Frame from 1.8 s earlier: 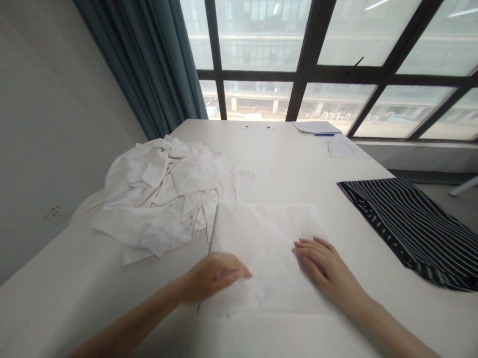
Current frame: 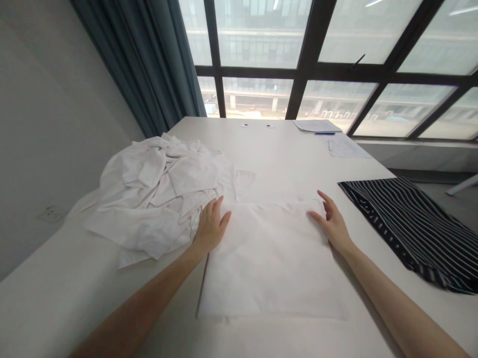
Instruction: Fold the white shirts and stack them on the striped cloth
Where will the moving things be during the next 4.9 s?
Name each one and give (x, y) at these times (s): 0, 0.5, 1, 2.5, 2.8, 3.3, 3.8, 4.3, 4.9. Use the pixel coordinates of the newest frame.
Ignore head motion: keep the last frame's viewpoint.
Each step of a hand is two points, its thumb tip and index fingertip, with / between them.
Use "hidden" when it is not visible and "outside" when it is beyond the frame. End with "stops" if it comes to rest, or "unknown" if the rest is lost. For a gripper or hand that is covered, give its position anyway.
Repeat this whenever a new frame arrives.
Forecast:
folded white shirt: (270, 257) (272, 261) (273, 262) (275, 277) (276, 278) (273, 274) (272, 277) stops
left hand: (229, 212)/(225, 197) (220, 202)/(224, 198) (222, 204)/(226, 197) (218, 214)/(230, 215) (227, 218)/(227, 225) (224, 220)/(229, 219) (228, 224)/(236, 217) (243, 232)/(235, 233) (245, 236)/(235, 238)
right hand: (309, 211)/(316, 193) (317, 211)/(314, 203) (318, 210)/(315, 203) (313, 213)/(311, 208) (313, 214)/(311, 209) (313, 214)/(310, 209) (262, 233)/(262, 219) (251, 231)/(261, 229) (250, 230)/(260, 233)

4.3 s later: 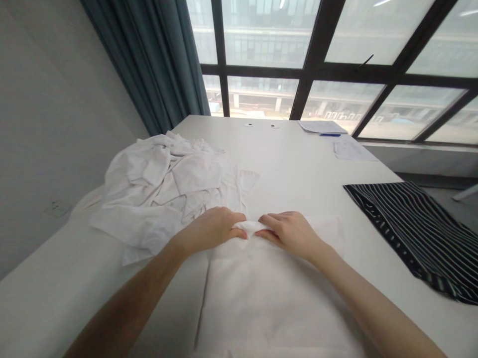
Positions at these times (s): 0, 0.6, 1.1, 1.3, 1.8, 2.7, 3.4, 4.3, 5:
left hand: (246, 234)/(239, 234) (249, 237)/(239, 239) (245, 229)/(235, 233) (241, 230)/(234, 233) (228, 234)/(222, 230) (226, 221)/(216, 227) (232, 225)/(218, 229) (248, 233)/(239, 235) (231, 234)/(232, 235)
right hand: (255, 233)/(265, 230) (254, 232)/(264, 235) (277, 216)/(295, 223) (281, 216)/(299, 220) (298, 222)/(298, 223) (305, 221)/(299, 220) (306, 222)/(302, 222) (260, 232)/(262, 229) (283, 226)/(293, 230)

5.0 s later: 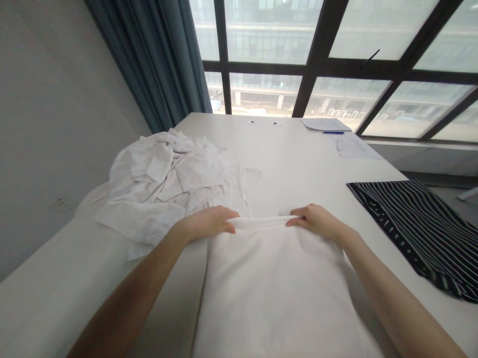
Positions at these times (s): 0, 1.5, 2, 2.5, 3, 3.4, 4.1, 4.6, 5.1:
folded white shirt: (276, 281) (274, 271) (274, 271) (275, 259) (272, 249) (273, 250) (274, 252) (275, 253) (275, 256)
left hand: (234, 230)/(234, 232) (246, 241)/(255, 222) (241, 253)/(252, 233) (259, 246)/(264, 223) (259, 240)/(264, 218) (249, 229)/(262, 219) (237, 213)/(244, 200) (221, 207)/(233, 197) (219, 206)/(230, 204)
right hand: (285, 223)/(295, 228) (294, 239)/(281, 225) (303, 252)/(297, 229) (299, 237)/(293, 217) (281, 242)/(273, 222) (279, 286)/(260, 261) (277, 304)/(260, 292) (282, 304)/(265, 295) (284, 310)/(268, 305)

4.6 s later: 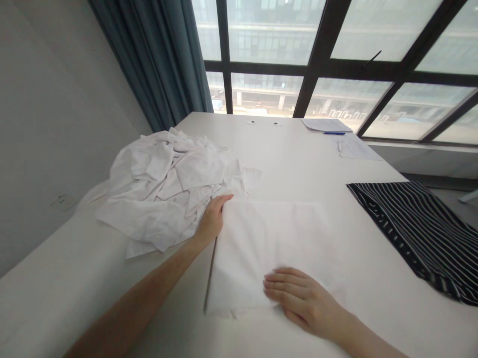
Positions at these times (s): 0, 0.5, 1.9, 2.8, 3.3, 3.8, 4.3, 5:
folded white shirt: (274, 253) (274, 256) (273, 259) (276, 261) (277, 263) (281, 276) (286, 288) (291, 291)
left hand: (220, 207)/(233, 197) (219, 205)/(229, 203) (257, 277)/(257, 236) (258, 327)/(288, 313) (239, 223)/(242, 209) (245, 225)/(244, 220) (265, 249)/(253, 238) (259, 237)/(249, 237)
right hand: (280, 304)/(264, 295) (282, 310)/(266, 305) (301, 299)/(293, 264) (277, 233)/(269, 216) (281, 222)/(277, 207) (287, 224)/(283, 216) (276, 244)/(280, 239) (274, 243)/(281, 239)

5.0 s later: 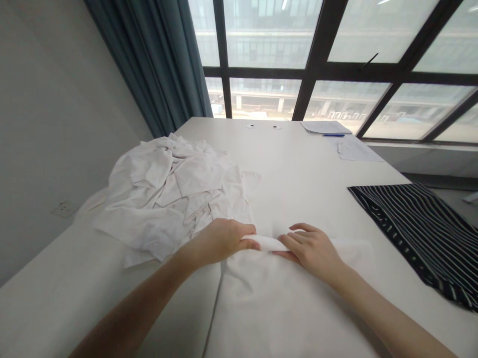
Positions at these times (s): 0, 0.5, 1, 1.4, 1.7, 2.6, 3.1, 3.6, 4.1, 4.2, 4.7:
folded white shirt: (293, 301) (293, 301) (293, 300) (293, 301) (293, 300) (293, 301) (292, 303) (292, 303) (286, 297) (283, 293) (278, 282)
left hand: (259, 245)/(249, 244) (253, 240)/(245, 248) (250, 240)/(232, 247) (245, 246)/(232, 250) (246, 241)/(229, 251) (243, 242)/(228, 250) (254, 259)/(242, 254) (256, 259)/(246, 252) (248, 243)/(237, 244) (245, 238)/(234, 240) (237, 228)/(227, 231)
right hand: (275, 251)/(282, 246) (275, 251)/(282, 246) (274, 252)/(281, 247) (274, 253)/(281, 249) (274, 253)/(282, 249) (274, 254)/(282, 249) (272, 256)/(278, 250) (269, 256)/(275, 252) (286, 237)/(298, 241) (290, 233)/(301, 237) (303, 223)/(312, 226)

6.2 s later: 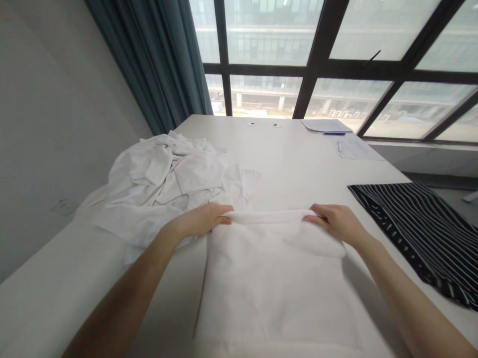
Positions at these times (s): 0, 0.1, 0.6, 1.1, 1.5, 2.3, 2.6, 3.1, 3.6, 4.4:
folded white shirt: (276, 274) (276, 274) (274, 268) (272, 262) (271, 260) (271, 260) (269, 260) (268, 261) (268, 261) (270, 270)
left hand: (233, 219)/(228, 225) (232, 219)/(228, 224) (225, 215)/(223, 218) (218, 209)/(218, 212) (247, 227)/(252, 216) (256, 252)/(262, 226) (256, 253)/(261, 227) (257, 260)/(261, 229) (261, 299)/(269, 256) (227, 272)/(232, 245)
right hand: (306, 218)/(316, 220) (308, 217)/(314, 217) (312, 211)/(311, 210) (313, 207)/(309, 205) (292, 222)/(287, 211) (292, 234)/(288, 214) (286, 251)/(278, 228) (286, 302)/(270, 272) (286, 300)/(273, 266) (289, 318)/(277, 281)

